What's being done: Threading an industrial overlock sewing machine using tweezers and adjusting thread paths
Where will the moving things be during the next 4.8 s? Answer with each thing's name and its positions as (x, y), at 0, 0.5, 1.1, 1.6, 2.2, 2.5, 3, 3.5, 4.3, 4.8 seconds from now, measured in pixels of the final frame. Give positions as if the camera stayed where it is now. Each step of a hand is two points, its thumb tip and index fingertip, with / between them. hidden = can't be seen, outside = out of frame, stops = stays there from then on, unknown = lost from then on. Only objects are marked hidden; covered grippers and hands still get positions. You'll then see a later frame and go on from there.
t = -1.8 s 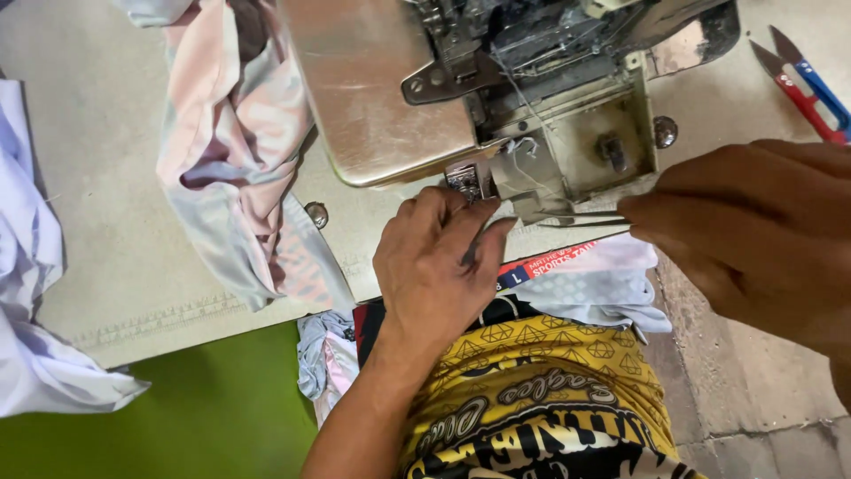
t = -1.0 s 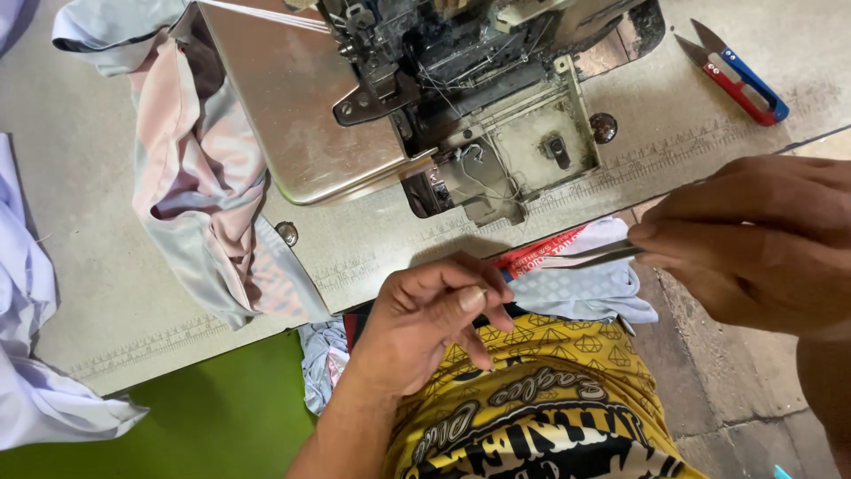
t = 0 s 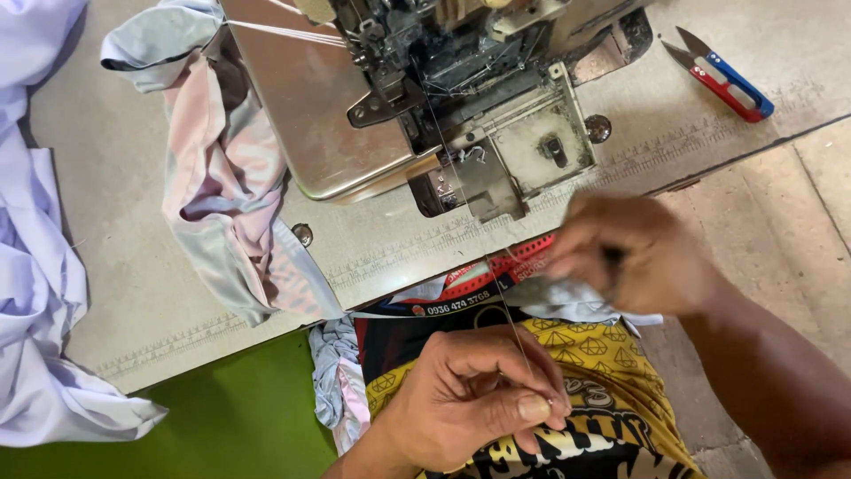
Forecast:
metal tweezers: (612, 257) (691, 266) (708, 268) (625, 279) (653, 271) (575, 306) (775, 413) (666, 245) (638, 281) (469, 97)
thin white sewing thread: (497, 282) (482, 282) (468, 225) (457, 181) (450, 168) hidden hidden hidden hidden hidden
left hand: (547, 413)/(544, 407) (526, 403)/(535, 402) (568, 331)/(586, 335) (529, 281)/(550, 280) (571, 314)/(579, 307) (577, 379)/(594, 395) (592, 341)/(707, 324) (511, 369)/(526, 366) (428, 235)/(435, 224) (396, 303)/(402, 300)
right hand: (541, 255)/(545, 265) (660, 301)/(669, 307) (715, 288)/(688, 250) (655, 249)/(646, 261) (642, 295)/(614, 257) (556, 330)/(518, 308) (661, 394)/(652, 371) (639, 273)/(611, 237) (616, 295)/(584, 268) (457, 116)/(454, 92)

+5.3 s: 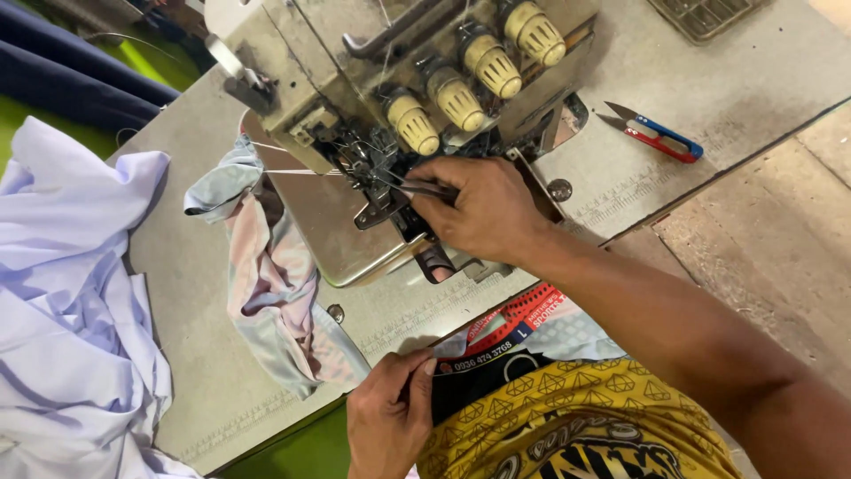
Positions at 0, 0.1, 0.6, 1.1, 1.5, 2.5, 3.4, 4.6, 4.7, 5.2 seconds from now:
metal tweezers: (425, 189) (420, 185) (486, 158) (589, 258) (633, 275) (586, 271) (552, 255) (570, 194) (579, 159) (454, 178)
thin white sewing thread: hidden hidden (438, 197) (442, 213) (442, 213) (441, 221) (443, 215) hidden hidden (434, 187)
left hand: (429, 364)/(435, 355) (431, 365)/(435, 354) (438, 334)/(445, 327) (511, 278)/(524, 263) (556, 305)/(575, 305) (498, 271)/(506, 269) (491, 251)/(502, 243) (485, 278)/(466, 224) (481, 296)/(460, 248) (422, 316)/(419, 298)
right hand: (418, 196)/(408, 179) (413, 190)/(406, 182) (463, 206)/(478, 209) (561, 314)/(580, 318) (601, 334)/(615, 338) (612, 295)/(572, 278) (564, 278)/(558, 254) (583, 196)/(574, 192) (591, 169)/(589, 164) (489, 170)/(472, 173)

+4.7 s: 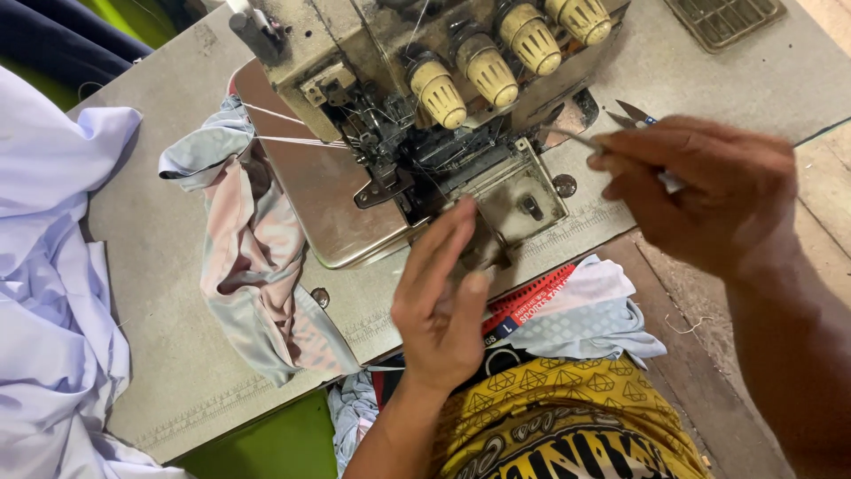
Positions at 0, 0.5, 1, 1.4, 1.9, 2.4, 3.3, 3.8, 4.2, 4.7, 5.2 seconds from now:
metal tweezers: (590, 144) (456, 155) (449, 148) (445, 147) hidden hidden hidden hidden hidden hidden hidden
left hand: (480, 277)/(463, 226) (411, 297)/(408, 279) (414, 293)/(414, 276) (415, 294)/(417, 279) (415, 289)/(419, 278) (418, 287)/(420, 276) stops
right hand: (601, 155)/(599, 149) (492, 151)/(476, 152) (486, 151)/(466, 141) (484, 144)/(466, 139) (496, 134)/(463, 135) (493, 140)/(460, 130) (496, 133)/(461, 128) (489, 141)/(467, 135) (493, 143)/(469, 136) (493, 142)/(466, 132) (488, 145)/(463, 130)

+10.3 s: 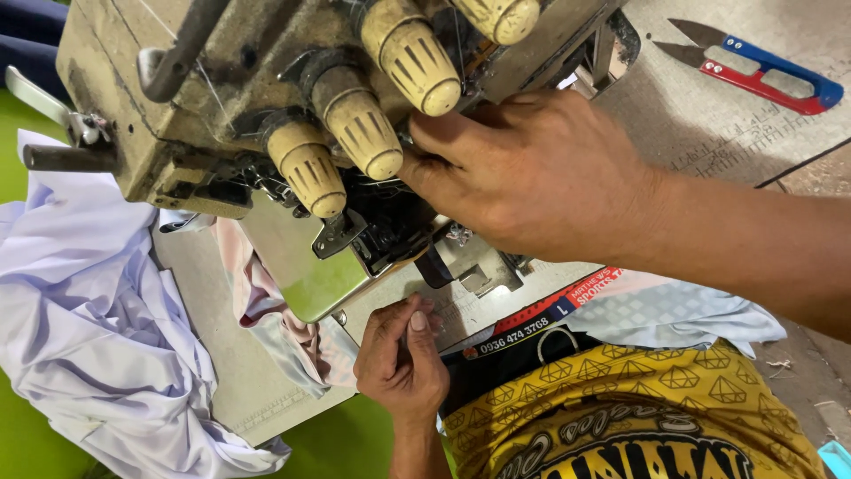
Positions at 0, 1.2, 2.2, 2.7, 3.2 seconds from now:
metal tweezers: hidden (376, 229) (520, 309) (577, 307) (667, 236)
thin white sewing thread: hidden hidden hidden (389, 229) (398, 252)
left hand: (416, 314)/(419, 301) (402, 316)/(414, 302) (404, 338)/(410, 318) (452, 382)/(480, 338) (538, 372)/(559, 357)
right hand: (459, 166)/(402, 151) (380, 158)/(354, 172) (457, 274)/(471, 263) (507, 314)/(511, 311) (607, 273)/(630, 281)

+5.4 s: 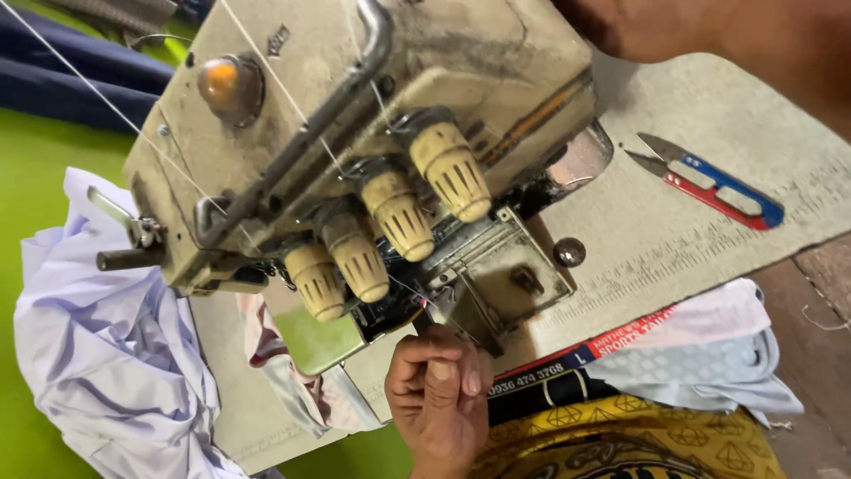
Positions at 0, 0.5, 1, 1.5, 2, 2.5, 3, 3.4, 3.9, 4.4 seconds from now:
metal tweezers: hidden hidden hidden (489, 308) (484, 309) (478, 313) (480, 313) (463, 289) hidden hidden
thin white sewing thread: (415, 294) (418, 292) (421, 290) (424, 289) (420, 307) (425, 308) (432, 309) hidden hidden hidden
left hand: (444, 361)/(458, 359) (447, 364)/(458, 367) (426, 362)/(436, 354) (414, 340)/(424, 324) (434, 332)/(441, 317) (441, 331)/(435, 322) (442, 332)/(438, 323) (459, 339)/(433, 288) (455, 359)/(436, 318) (453, 361)/(440, 326)

